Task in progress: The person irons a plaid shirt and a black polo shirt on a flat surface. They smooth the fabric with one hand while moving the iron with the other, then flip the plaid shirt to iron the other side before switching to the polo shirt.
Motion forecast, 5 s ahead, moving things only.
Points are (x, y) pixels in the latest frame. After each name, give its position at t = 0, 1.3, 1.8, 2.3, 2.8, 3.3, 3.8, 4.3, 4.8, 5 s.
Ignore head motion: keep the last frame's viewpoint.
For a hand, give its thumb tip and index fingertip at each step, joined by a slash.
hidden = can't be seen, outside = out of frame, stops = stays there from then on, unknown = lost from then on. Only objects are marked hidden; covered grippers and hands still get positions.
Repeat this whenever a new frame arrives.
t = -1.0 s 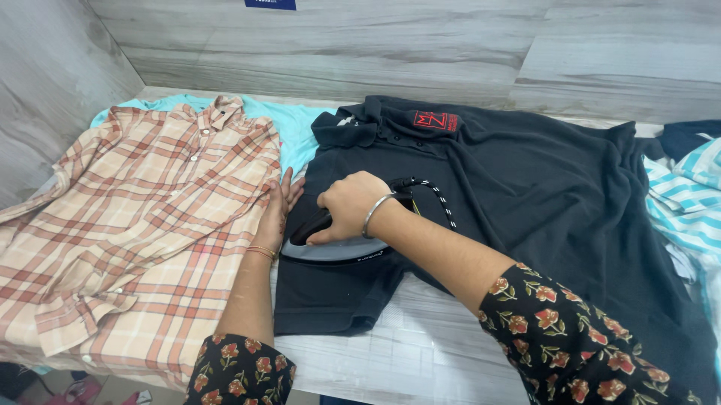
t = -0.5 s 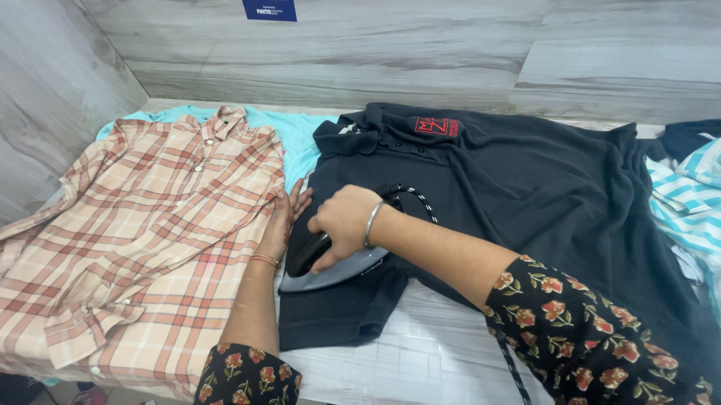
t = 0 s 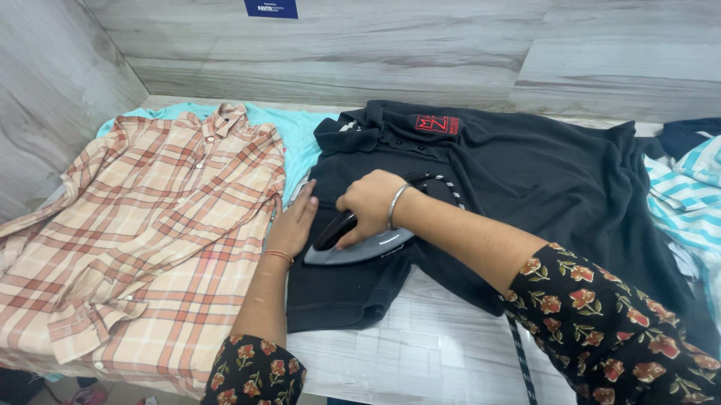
black and gray iron: (366, 232) (426, 190) (419, 188) (430, 209) (432, 190) (421, 173) (434, 192) (451, 242) (450, 217) (445, 205)
left hand: (315, 200)/(313, 180) (363, 196)/(344, 176) (343, 197)/(334, 176) (339, 196)/(331, 174) (341, 196)/(332, 176) (345, 195)/(332, 175) (338, 194)/(330, 173) stops
right hand: (343, 251)/(357, 215) (393, 187)/(419, 166) (385, 195)/(408, 171) (387, 212)/(413, 189) (382, 178)/(412, 168) (376, 164)/(407, 154) (387, 187)/(419, 173) (407, 241)/(440, 221) (393, 210)/(427, 198) (389, 198)/(423, 190)

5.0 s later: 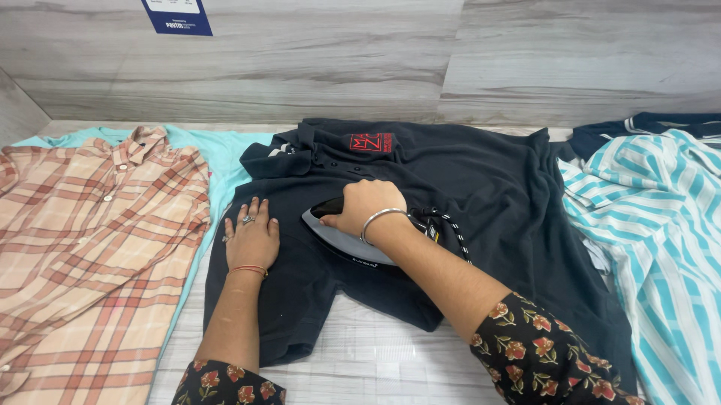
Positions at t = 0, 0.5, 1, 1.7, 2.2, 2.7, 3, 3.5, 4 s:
black and gray iron: (366, 232) (345, 231) (354, 215) (408, 238) (435, 282) (670, 175) (632, 187) (621, 197) (621, 197)
black polo shirt with red logo: (422, 216) (422, 216) (422, 216) (422, 216) (422, 216) (422, 216) (422, 216) (391, 248) (408, 287)
left hand: (273, 220)/(264, 199) (283, 218)/(278, 198) (284, 219)/(277, 199) (282, 220)/(271, 200) (262, 236)/(249, 213) (206, 247)/(191, 230) (275, 229)/(259, 205) (317, 233)/(293, 206) (360, 339)/(333, 322)
right hand: (320, 223)/(356, 212) (313, 230)/(344, 207) (315, 208)/(349, 193) (355, 227)/(385, 209) (374, 264)/(400, 227) (582, 177)/(605, 164) (563, 187)/(574, 178) (438, 200)/(460, 175) (442, 208)/(461, 218)

